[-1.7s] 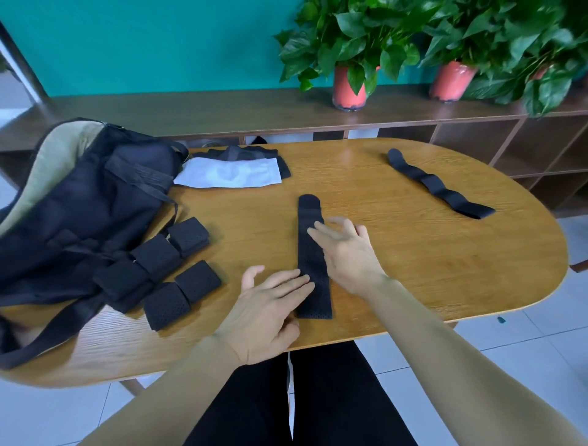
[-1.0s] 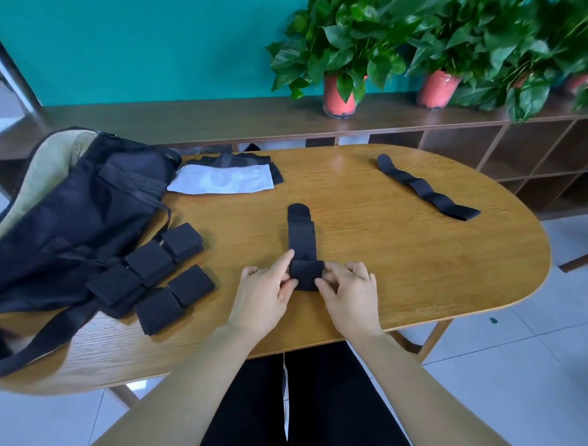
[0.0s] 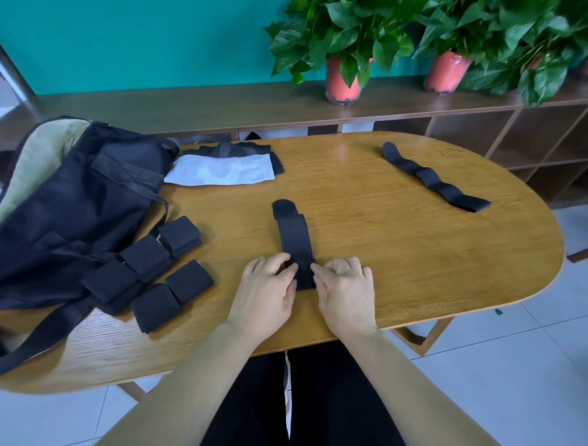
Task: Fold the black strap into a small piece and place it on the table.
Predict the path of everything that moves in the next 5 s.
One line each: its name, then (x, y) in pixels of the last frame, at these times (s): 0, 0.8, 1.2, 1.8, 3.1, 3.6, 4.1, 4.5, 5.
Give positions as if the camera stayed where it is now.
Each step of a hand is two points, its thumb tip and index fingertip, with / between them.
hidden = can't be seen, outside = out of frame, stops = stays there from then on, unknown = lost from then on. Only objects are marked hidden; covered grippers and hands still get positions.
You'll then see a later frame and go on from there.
black strap: (295, 245) (297, 258) (297, 257) (296, 243) (292, 252) (288, 253) (288, 252) (289, 250) (289, 261)
left hand: (290, 284)/(293, 268) (302, 302)/(303, 272) (302, 294)/(300, 274) (282, 268)/(277, 282) (286, 287)/(293, 258) (280, 273)/(281, 250) (276, 273)/(276, 250) (279, 268)/(287, 250) (283, 290)/(288, 266)
right hand: (320, 278)/(315, 266) (314, 305)/(317, 295) (308, 309)/(316, 298) (312, 274)/(315, 274) (309, 293)/(307, 281) (309, 276)/(307, 278) (306, 275)/(307, 266) (308, 275)/(299, 266) (308, 297)/(297, 265)

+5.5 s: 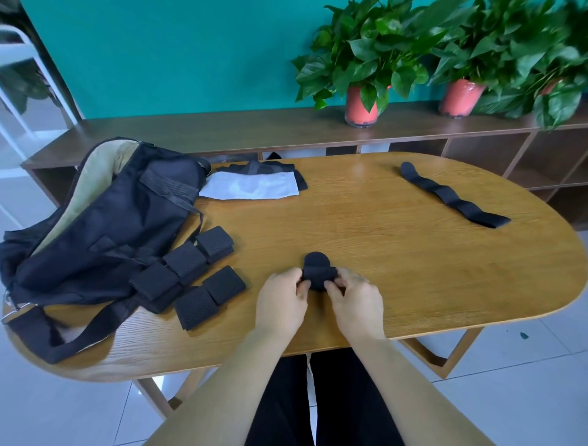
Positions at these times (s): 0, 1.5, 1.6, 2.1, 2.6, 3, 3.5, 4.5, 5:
black strap: (318, 272) (313, 268) (312, 267) (222, 274) (193, 297) (192, 295) stops
black strap: (447, 195) (447, 195) (447, 195) (447, 195) (447, 195) (447, 195) (447, 195) (448, 197) (396, 224)
left hand: (305, 279)/(296, 293) (302, 274)/(306, 253) (300, 277)/(304, 254) (206, 289)/(206, 265) (174, 325)/(176, 299) (229, 293)/(230, 267) (354, 261)/(351, 235) (393, 238)/(391, 224) (337, 265)/(340, 251)
right hand: (329, 279)/(331, 265) (323, 278)/(320, 267) (322, 279)/(317, 267) (243, 276)/(227, 258) (215, 294)/(199, 279) (283, 273)/(264, 254) (384, 258)/(373, 235) (453, 222)/(452, 220) (388, 255)/(387, 256)

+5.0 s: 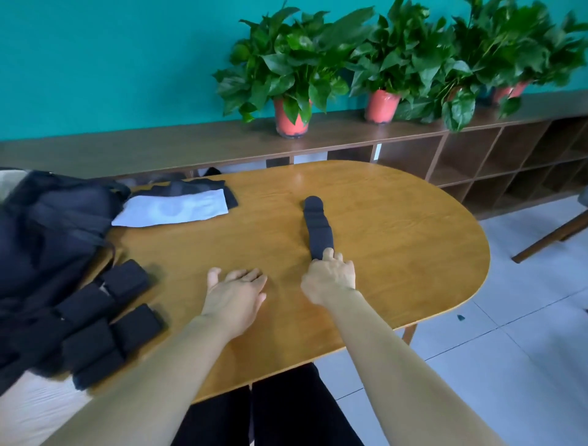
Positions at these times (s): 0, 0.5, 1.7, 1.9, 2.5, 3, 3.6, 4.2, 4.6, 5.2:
black strap: (320, 236) (262, 268) (265, 280) (265, 280) (259, 272) (260, 269) (260, 269) (256, 289) (250, 284) (247, 277)
left hand: (263, 287)/(268, 270) (225, 310)/(231, 293) (256, 325)/(261, 306) (258, 324)/(262, 304) (251, 330)/(253, 297) (252, 302)/(245, 281) (252, 301)/(254, 280) (255, 337)/(262, 304) (244, 324)/(246, 293) (241, 295)/(233, 280)
right hand: (314, 270)/(316, 269) (253, 300)/(259, 298) (276, 257)/(261, 238) (274, 258)/(263, 239) (275, 325)/(274, 294) (276, 305)/(280, 299) (277, 310)/(282, 294) (277, 344)/(267, 321) (274, 318)/(271, 302) (271, 302)/(270, 303)

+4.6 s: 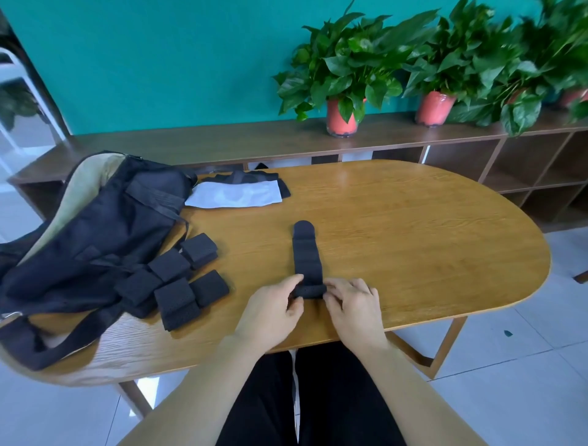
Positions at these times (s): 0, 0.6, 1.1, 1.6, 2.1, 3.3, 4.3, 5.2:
black strap: (307, 260) (302, 255) (300, 255) (301, 258) (301, 267) (294, 266) (299, 266) (292, 272)
left hand: (302, 294)/(304, 267) (298, 270)/(290, 257) (297, 271)/(293, 251) (298, 286)/(304, 268) (295, 295)/(297, 302) (298, 292)/(298, 266) (288, 263)/(284, 253) (282, 306)/(290, 283)
right hand: (327, 293)/(324, 279) (323, 281)/(323, 281) (321, 280)/(322, 285) (317, 289)/(307, 271) (315, 293)/(318, 271) (314, 293)/(308, 267) (310, 266)/(313, 262) (305, 287)/(297, 279)

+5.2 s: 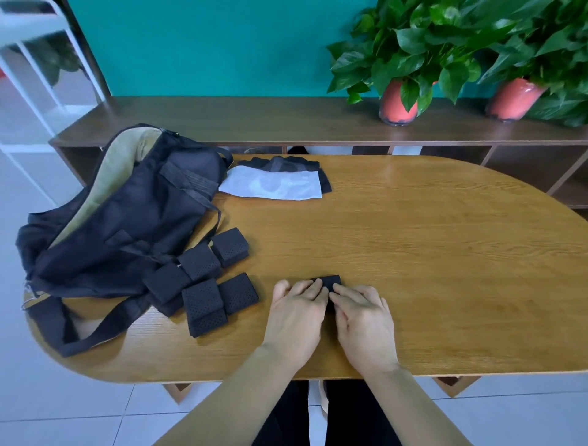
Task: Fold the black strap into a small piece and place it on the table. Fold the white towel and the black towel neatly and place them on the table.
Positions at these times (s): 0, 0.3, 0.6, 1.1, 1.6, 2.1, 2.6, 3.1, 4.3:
black strap: (328, 287) (306, 289) (304, 287) (246, 283) (235, 280) hidden hidden hidden (231, 279)
white towel: (271, 184) (271, 184) (271, 184) (271, 184) (271, 184) (271, 184) (278, 186) (332, 232) (337, 272)
pile of black and white towels: (281, 166) (281, 166) (281, 166) (281, 166) (281, 166) (281, 166) (286, 166) (339, 204) (357, 226)
left hand: (313, 324)/(324, 300) (293, 342)/(302, 313) (291, 358)/(301, 316) (231, 316)/(235, 291) (212, 292)/(218, 279) (259, 217)/(262, 202) (270, 195)/(273, 183) (312, 225)/(317, 214) (325, 295)/(332, 302)
right hand: (340, 306)/(333, 297) (319, 312)/(308, 300) (316, 301)/(310, 281) (254, 285)/(242, 267) (258, 276)/(244, 260) (304, 215)/(299, 200) (307, 200)/(305, 197) (372, 264)/(367, 259) (400, 239)/(399, 215)

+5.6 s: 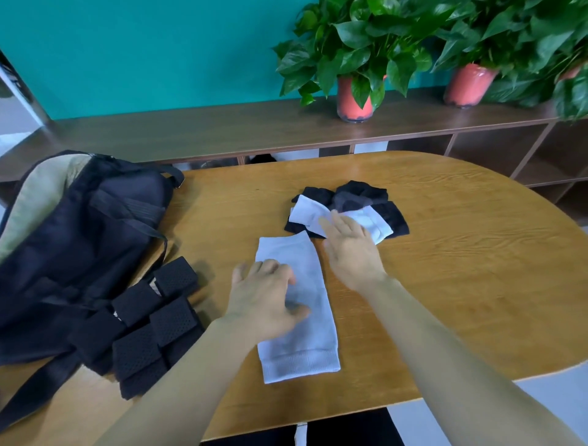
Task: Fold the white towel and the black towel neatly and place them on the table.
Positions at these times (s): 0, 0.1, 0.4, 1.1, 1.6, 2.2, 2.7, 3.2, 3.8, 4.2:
white towel: (298, 308) (298, 311) (297, 321) (299, 325) (299, 325) (307, 338) (305, 325) (303, 320) (301, 321) (322, 320)
left hand: (311, 302)/(296, 274) (321, 328)/(293, 272) (320, 358)/(281, 285) (311, 299)/(276, 255) (306, 312)/(279, 259) (299, 391)/(292, 350) (285, 371)/(271, 382) (278, 349)/(264, 318) (308, 404)/(297, 352) (286, 366)/(282, 340)
right hand: (331, 238)/(322, 214) (315, 263)/(305, 241) (287, 293)/(285, 261) (296, 295)/(304, 259) (312, 314)/(326, 271) (327, 416)/(327, 377) (342, 365)/(346, 371) (341, 348)/(348, 332) (316, 396)/(318, 352) (315, 406)/(314, 367)

